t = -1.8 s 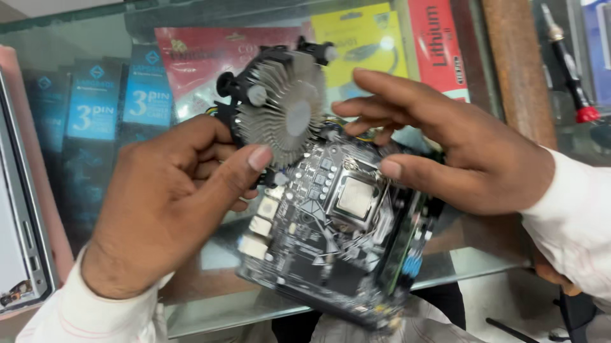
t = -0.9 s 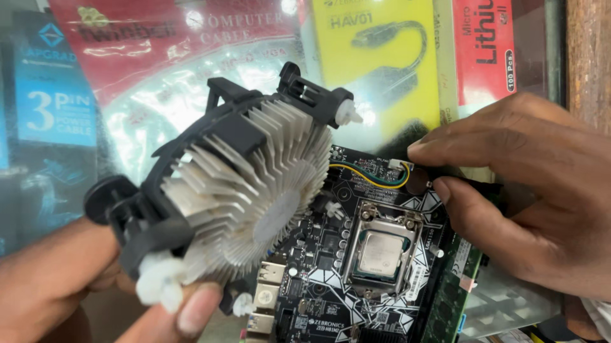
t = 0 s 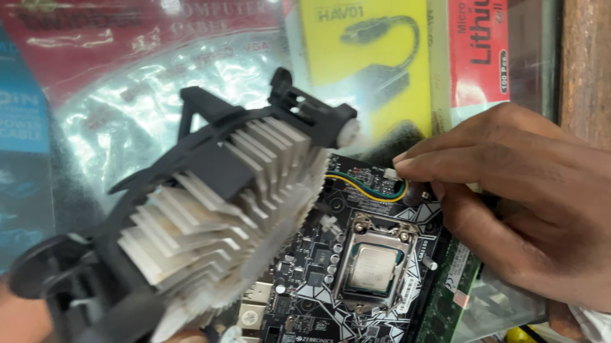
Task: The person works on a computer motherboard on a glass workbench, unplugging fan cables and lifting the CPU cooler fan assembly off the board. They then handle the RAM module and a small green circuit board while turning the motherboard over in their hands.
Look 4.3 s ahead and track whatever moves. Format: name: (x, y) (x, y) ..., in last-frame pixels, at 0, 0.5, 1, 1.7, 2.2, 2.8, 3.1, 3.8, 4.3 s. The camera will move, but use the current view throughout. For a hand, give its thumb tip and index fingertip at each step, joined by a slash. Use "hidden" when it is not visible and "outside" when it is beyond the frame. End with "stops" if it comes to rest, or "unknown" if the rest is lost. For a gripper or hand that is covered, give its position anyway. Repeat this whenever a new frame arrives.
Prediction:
black CPU cooler fan with finned aluminium heatsink: (210, 210) (224, 205) (284, 192) (364, 293) (400, 283) (383, 242) (380, 282) outside (361, 313)
left hand: (195, 299)/(176, 244) (194, 315)/(167, 252) (237, 315)/(183, 234) outside outside/(320, 312) outside/(326, 323) outside outside outside
right hand: (456, 188)/(415, 161) (443, 186)/(409, 157) (466, 168)/(451, 136) (469, 271)/(462, 192) (488, 279)/(475, 228) (480, 252)/(462, 222) (462, 243)/(460, 239) outside/(366, 319) outside/(353, 330)

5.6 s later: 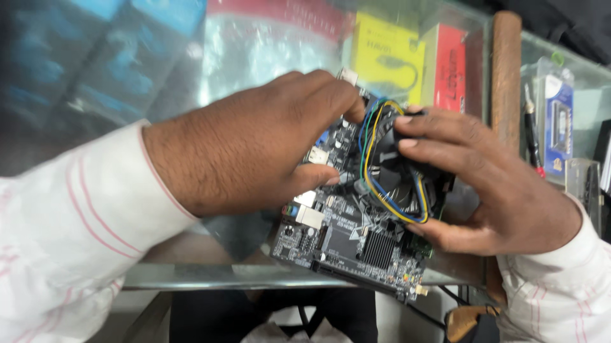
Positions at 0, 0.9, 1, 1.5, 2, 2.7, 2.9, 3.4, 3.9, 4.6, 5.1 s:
black CPU cooler fan with finned aluminium heatsink: (401, 167) (428, 162) (425, 163) (424, 165) (424, 166) (417, 182) (410, 175) (404, 183) stops
black computer motherboard: (365, 191) (384, 182) (381, 186) (385, 192) (378, 191) (380, 196) (378, 196) (375, 202) (376, 202) (375, 201) (373, 207)
left hand: (326, 189)/(354, 119) (348, 110)/(339, 78) (354, 111)/(356, 108) (361, 124)/(353, 94) (352, 126)/(344, 94) (346, 130)/(335, 96) (344, 133)/(335, 97) (349, 138)/(338, 102) (350, 141)/(337, 103) (351, 142)/(336, 105) (353, 139)/(331, 108)
right hand: (418, 228)/(407, 145) (434, 223)/(435, 148) (439, 224)/(444, 154) (444, 226)/(457, 157) (395, 268)/(435, 94) (422, 114)/(399, 87) (393, 119)/(395, 100) (382, 125)/(387, 103) (382, 128)/(387, 113) (399, 133)/(406, 125) (398, 137)/(402, 123)

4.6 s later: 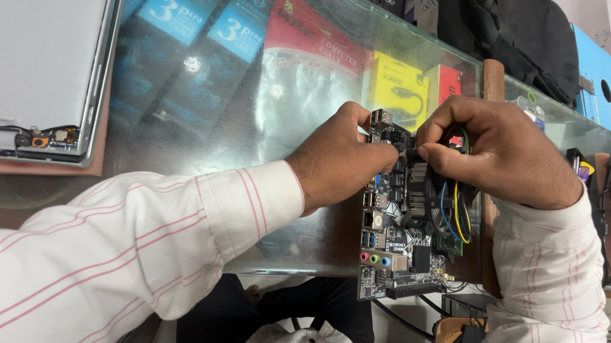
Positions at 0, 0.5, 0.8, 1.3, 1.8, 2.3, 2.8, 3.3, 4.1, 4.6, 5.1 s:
black CPU cooler fan with finned aluminium heatsink: (432, 195) (432, 197) (437, 195) (434, 200) (434, 201) (434, 203) (432, 203) (431, 203) (431, 210) (432, 208) (434, 213)
black computer motherboard: (397, 210) (396, 213) (398, 214) (397, 218) (396, 218) (398, 219) (394, 220) stops
left hand: (393, 162)/(372, 132) (395, 160)/(369, 134) (398, 155)/(374, 139) (396, 160)/(374, 141) (397, 162)/(375, 138) (397, 165)/(375, 141) stops
right hand: (425, 157)/(429, 151) (425, 160)/(427, 149) (450, 159)/(436, 134) (441, 173)/(429, 152) (440, 167)/(431, 147) (440, 172)/(426, 159) (436, 172)/(421, 160) (433, 170)/(421, 156) (436, 181)/(427, 168) (435, 174)/(435, 165) (433, 177)/(436, 166)

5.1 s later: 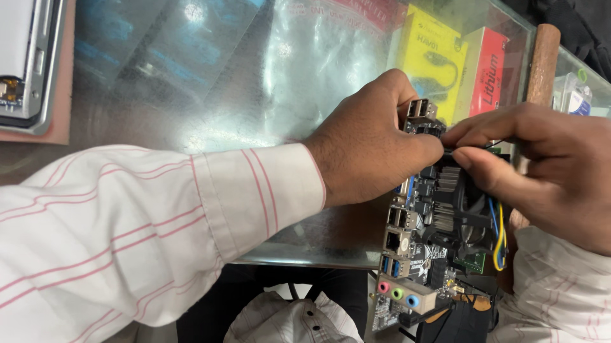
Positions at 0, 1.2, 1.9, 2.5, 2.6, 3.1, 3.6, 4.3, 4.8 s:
black CPU cooler fan with finned aluminium heatsink: (466, 205) (465, 212) (465, 201) (464, 202) (465, 203) (460, 205) (463, 201) (470, 186) (464, 183)
left hand: (431, 150)/(408, 122) (429, 150)/(407, 119) (429, 149)/(406, 120) (433, 147)/(409, 118) (435, 146)/(409, 117) (429, 147)/(407, 118) (429, 148)/(409, 120) (430, 138)/(416, 107) (427, 133)/(412, 103)
right hand: (468, 162)/(472, 150) (455, 163)/(485, 151) (457, 153)/(472, 146) (482, 196)/(495, 153) (489, 209)/(490, 167) (489, 203)/(476, 168) (484, 193)/(476, 149) (459, 256)/(443, 232) (441, 239)/(439, 219)

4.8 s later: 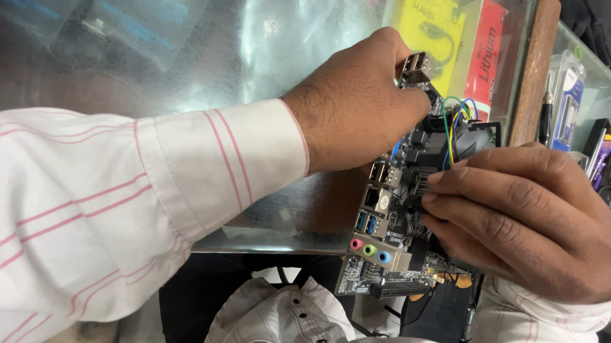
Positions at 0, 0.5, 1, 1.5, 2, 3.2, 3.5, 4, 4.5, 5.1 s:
black CPU cooler fan with finned aluminium heatsink: (458, 157) (479, 142) (475, 131) (473, 155) (513, 95) (542, 162) (529, 167) (529, 167) (531, 157) (522, 130)
black computer motherboard: (403, 183) (423, 144) (419, 147) (408, 171) (466, 98) (550, 114) (571, 108) (577, 100) (581, 87) (519, 83)
left hand: (419, 102)/(404, 70) (468, 110)/(423, 131) (415, 126)/(427, 122) (427, 99)/(428, 126) (475, 84)/(490, 62) (477, 191)/(558, 21) (479, 203)/(575, 24) (485, 215)/(576, 30) (492, 208)/(570, 9) (486, 155)/(521, 47)
right hand: (431, 218)/(430, 196) (457, 144)/(473, 123) (479, 204)/(509, 91) (479, 219)/(506, 107) (487, 153)/(559, 46) (545, 147)/(600, 128) (525, 160)/(601, 143) (544, 141)/(542, 117) (555, 154)/(592, 129) (555, 148)/(562, 140)

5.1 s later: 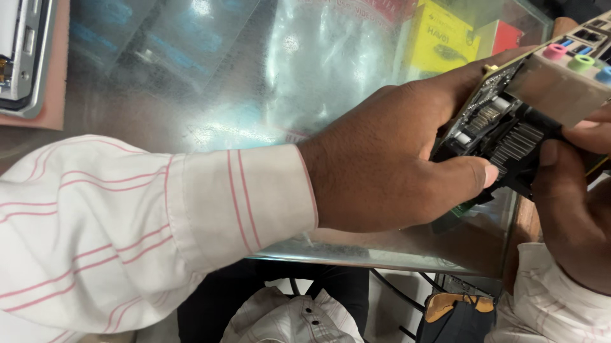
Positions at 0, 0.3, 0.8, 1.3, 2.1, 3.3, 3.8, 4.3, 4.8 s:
black CPU cooler fan with finned aluminium heatsink: (525, 152) (521, 157) (525, 161) (525, 162) (509, 154) (500, 116) (445, 102) outside (153, 47)
black computer motherboard: (511, 110) (502, 112) (531, 100) (530, 100) (534, 85) (500, 33) (449, 41) outside outside
left hand: (479, 175)/(514, 77) (487, 176)/(527, 69) (481, 184)/(539, 70) (480, 184)/(532, 71) (479, 188)/(525, 50) (444, 139)/outside (365, 116)/outside outside outside
right hand: (565, 171)/(572, 163) (534, 132)/(525, 124) (551, 158)/(579, 139) (560, 161)/(579, 141) (530, 145)/(561, 115) (540, 109)/(542, 98) (489, 90)/(484, 72) (419, 146)/outside (217, 165)/(210, 48)

